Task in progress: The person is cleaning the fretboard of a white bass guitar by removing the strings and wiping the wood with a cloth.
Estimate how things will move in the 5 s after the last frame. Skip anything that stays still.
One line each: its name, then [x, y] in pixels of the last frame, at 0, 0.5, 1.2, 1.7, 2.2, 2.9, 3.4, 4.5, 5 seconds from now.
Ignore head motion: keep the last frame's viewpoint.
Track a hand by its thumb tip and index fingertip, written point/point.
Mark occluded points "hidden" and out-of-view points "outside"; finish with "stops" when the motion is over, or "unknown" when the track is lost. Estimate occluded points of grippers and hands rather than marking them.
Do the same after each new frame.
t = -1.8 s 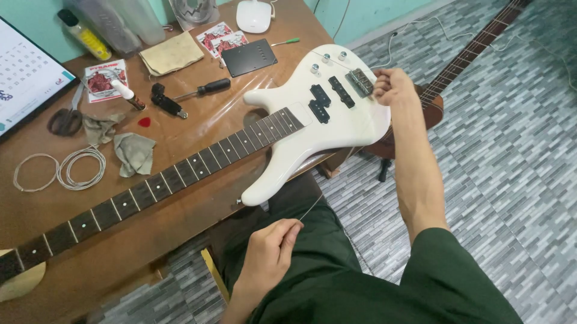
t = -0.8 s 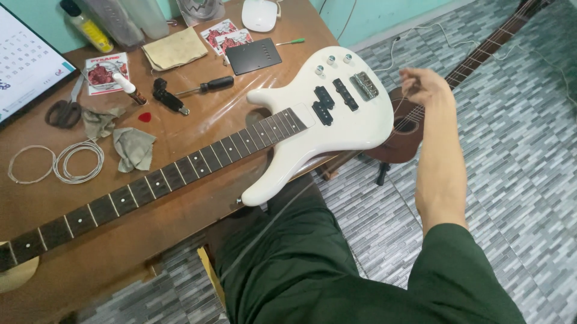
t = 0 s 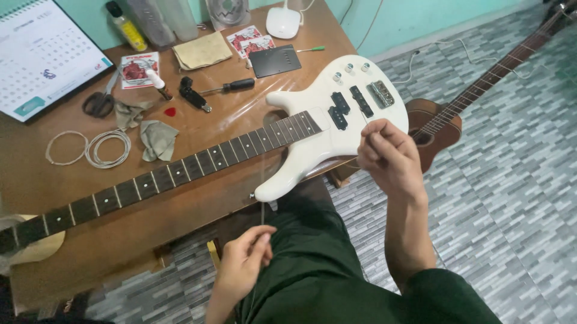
thin metal bass string: [263, 212] [278, 205] [257, 209] [249, 208] [255, 183] [262, 184] [262, 179] [258, 189] [258, 183]
left hand: [264, 237]/[275, 235] [289, 234]/[292, 207] [244, 200]/[266, 193] [245, 181]/[261, 201] [236, 186]/[262, 205] [241, 190]/[255, 187] [241, 183]/[258, 196] [240, 182]/[254, 192] [240, 179]/[245, 178]
right hand: [374, 137]/[366, 135] [300, 157]/[302, 158] [266, 191]/[271, 191] [263, 180]/[267, 172] [268, 173]/[256, 165] [281, 160]/[265, 167] [274, 160]/[265, 150] [260, 187]/[255, 187] [273, 162]/[259, 163]

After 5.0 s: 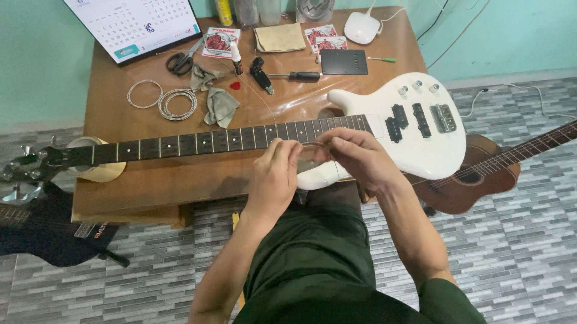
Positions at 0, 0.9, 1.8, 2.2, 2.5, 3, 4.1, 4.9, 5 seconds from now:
thin metal bass string: [311, 157] [322, 153] [303, 149] [306, 154] [308, 156] [298, 153] [329, 157] [308, 163] [308, 164]
left hand: [298, 148]/[301, 150] [317, 163]/[318, 173] [286, 133]/[299, 131] [290, 138]/[303, 139] [290, 138]/[303, 144] [280, 138]/[294, 140] [321, 162]/[331, 152] [305, 151]/[306, 146] [302, 149]/[305, 144]
right hand: [331, 142]/[316, 141] [317, 126]/[311, 119] [326, 147]/[314, 156] [319, 153]/[309, 151] [325, 152]/[316, 138] [313, 162]/[307, 145] [343, 137]/[336, 138] [314, 165]/[317, 148] [309, 170]/[320, 140]

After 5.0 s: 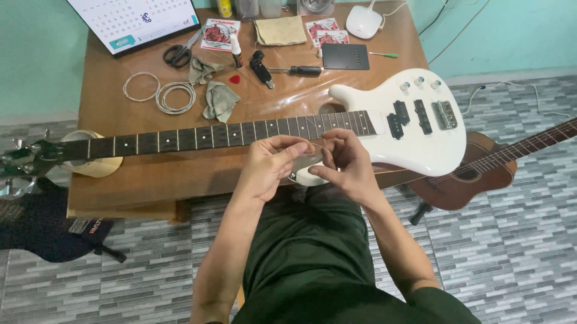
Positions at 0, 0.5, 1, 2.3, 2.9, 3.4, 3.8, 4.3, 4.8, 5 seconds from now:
left hand: [306, 145]/[308, 140] [314, 150]/[318, 144] [304, 143]/[307, 142] [305, 143]/[314, 146] [301, 149]/[304, 149] [306, 143]/[305, 150] [304, 144]/[303, 151] [305, 144]/[307, 149] [296, 138]/[302, 146] [305, 142]/[312, 151]
right hand: [312, 167]/[324, 136] [334, 139]/[328, 150] [355, 136]/[368, 125] [321, 145]/[316, 141] [326, 140]/[319, 144] [315, 150]/[311, 133] [316, 156]/[311, 156] [323, 142]/[324, 139] [316, 147]/[323, 138] [323, 140]/[322, 129]

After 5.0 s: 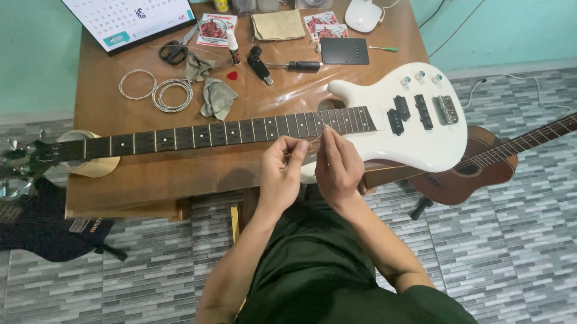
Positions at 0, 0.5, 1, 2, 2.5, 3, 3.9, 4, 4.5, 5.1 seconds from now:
thin metal bass string: [310, 153] [312, 159] [318, 162] [319, 163] [310, 161] [305, 175] [308, 169] [308, 167] [309, 170] [309, 172]
left hand: [305, 140]/[312, 150] [308, 146]/[311, 152] [315, 150]/[315, 149] [311, 149]/[314, 156] [305, 144]/[309, 152] [310, 160]/[308, 160] [300, 150]/[306, 147] [300, 150]/[306, 144] [303, 143]/[309, 146] [305, 147]/[311, 153]
right hand: [323, 138]/[322, 128] [327, 156]/[319, 152] [323, 147]/[322, 156] [332, 143]/[324, 134] [319, 149]/[312, 143] [320, 158]/[312, 166] [325, 148]/[323, 144] [325, 149]/[325, 144] [317, 152]/[318, 144] [319, 151]/[316, 150]

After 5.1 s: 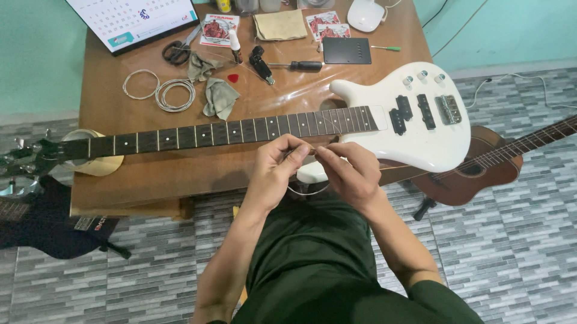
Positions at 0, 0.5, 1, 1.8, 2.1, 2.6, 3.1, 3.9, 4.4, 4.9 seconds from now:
thin metal bass string: [309, 171] [301, 171] [310, 171] [315, 162] [313, 157] [317, 156] [316, 177] [325, 179] [311, 176] [310, 178]
left hand: [306, 146]/[312, 152] [303, 147]/[309, 157] [312, 146]/[314, 152] [315, 147]/[315, 152] [308, 139]/[310, 144] [312, 142]/[314, 146] [322, 156]/[326, 156] [325, 172]/[326, 176] [309, 159]/[312, 159] [312, 162]/[314, 166]
right hand: [319, 150]/[316, 149] [317, 159]/[313, 155] [328, 145]/[321, 152] [318, 138]/[318, 147] [325, 143]/[328, 136] [330, 145]/[326, 140] [328, 164]/[322, 172] [333, 169]/[326, 176] [321, 168]/[318, 158] [326, 163]/[317, 163]

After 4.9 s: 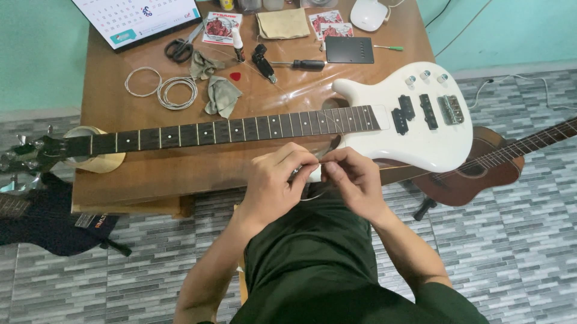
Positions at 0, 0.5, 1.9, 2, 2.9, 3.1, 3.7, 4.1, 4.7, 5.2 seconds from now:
thin metal bass string: [313, 178] [307, 175] [325, 139] [307, 122] [309, 145] [306, 149] [305, 145] [301, 141] [305, 140] [310, 140]
left hand: [315, 162]/[317, 166] [310, 161]/[311, 161] [318, 152]/[319, 143] [272, 105]/[277, 111] [289, 111]/[288, 139] [289, 113]/[286, 140] [285, 111]/[294, 136] [274, 114]/[274, 140] [275, 109]/[281, 137] [280, 120]/[285, 140]
right hand: [329, 162]/[320, 163] [325, 159]/[313, 155] [329, 116]/[329, 112] [326, 112]/[325, 108] [313, 117]/[307, 124] [322, 102]/[319, 110] [313, 122]/[309, 121] [329, 109]/[319, 109] [319, 109]/[313, 122] [326, 101]/[320, 109]

